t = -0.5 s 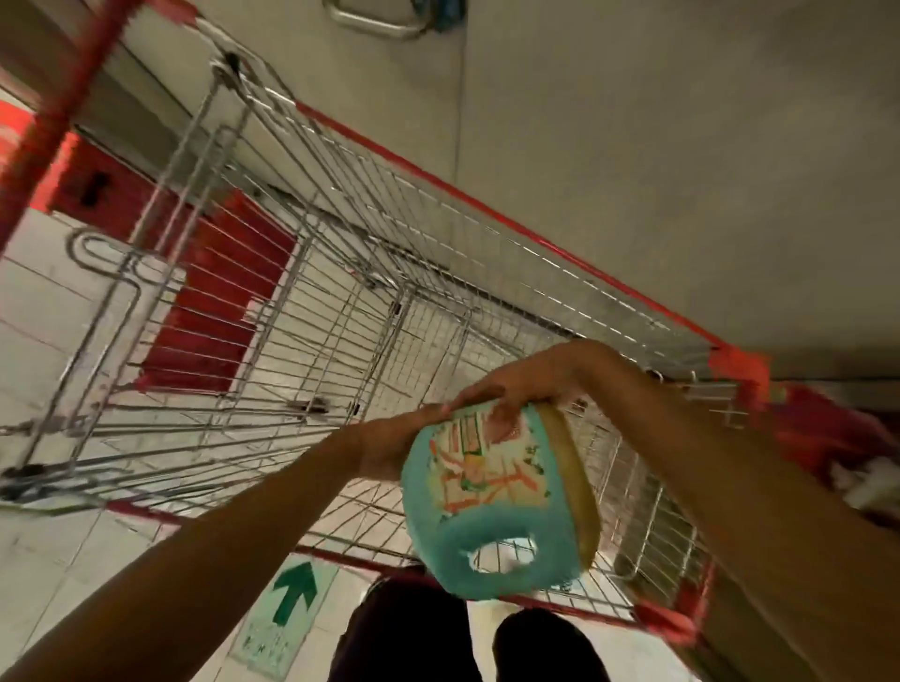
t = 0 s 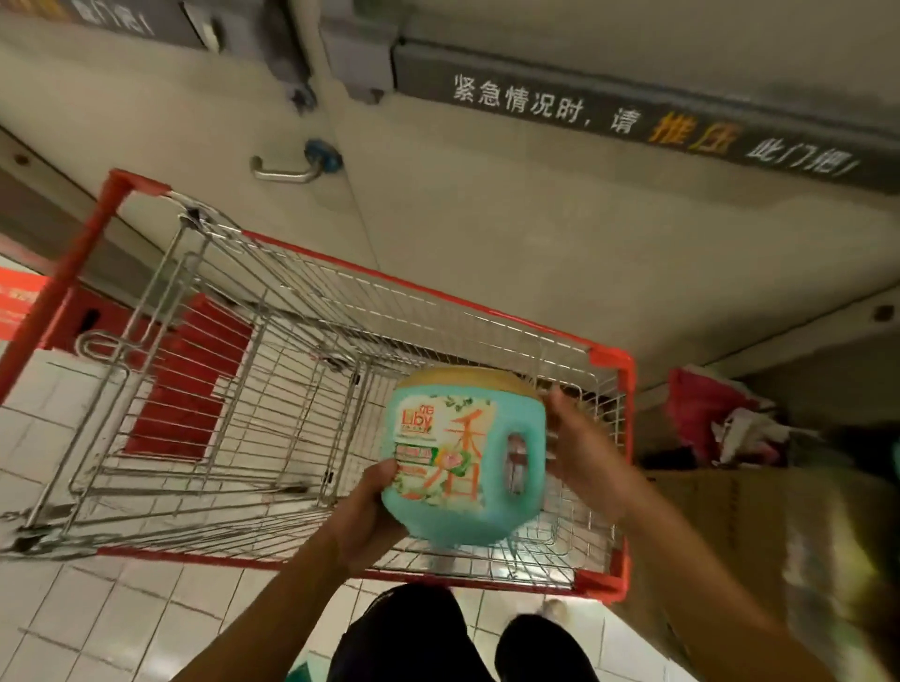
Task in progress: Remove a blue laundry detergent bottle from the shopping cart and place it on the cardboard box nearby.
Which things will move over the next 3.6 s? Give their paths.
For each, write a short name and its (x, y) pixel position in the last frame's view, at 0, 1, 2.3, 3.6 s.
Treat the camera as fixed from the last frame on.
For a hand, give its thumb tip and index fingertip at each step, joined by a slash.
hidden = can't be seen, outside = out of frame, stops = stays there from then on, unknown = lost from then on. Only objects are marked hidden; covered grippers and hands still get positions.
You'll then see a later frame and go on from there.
blue detergent bottle with gold lid: (465, 454) outside outside outside
left hand: (414, 470)/(447, 462) outside/(873, 668) outside outside
right hand: (554, 387)/(516, 399) outside outside outside

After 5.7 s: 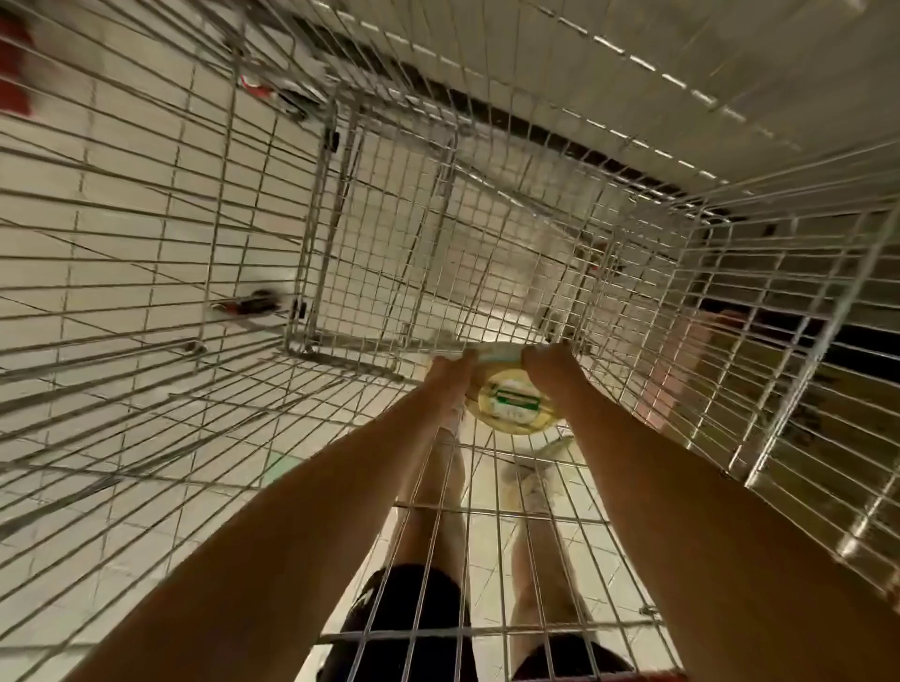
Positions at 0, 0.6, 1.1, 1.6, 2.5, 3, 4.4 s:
blue detergent bottle with gold lid: (512, 389) (486, 383) (499, 419) hidden hidden hidden hidden
left hand: (480, 350)/(470, 367) (473, 341)/(463, 353) (405, 277)/(413, 329) unknown
right hand: (532, 354)/(538, 363) (519, 342)/(519, 362) (604, 482)/(625, 284) unknown

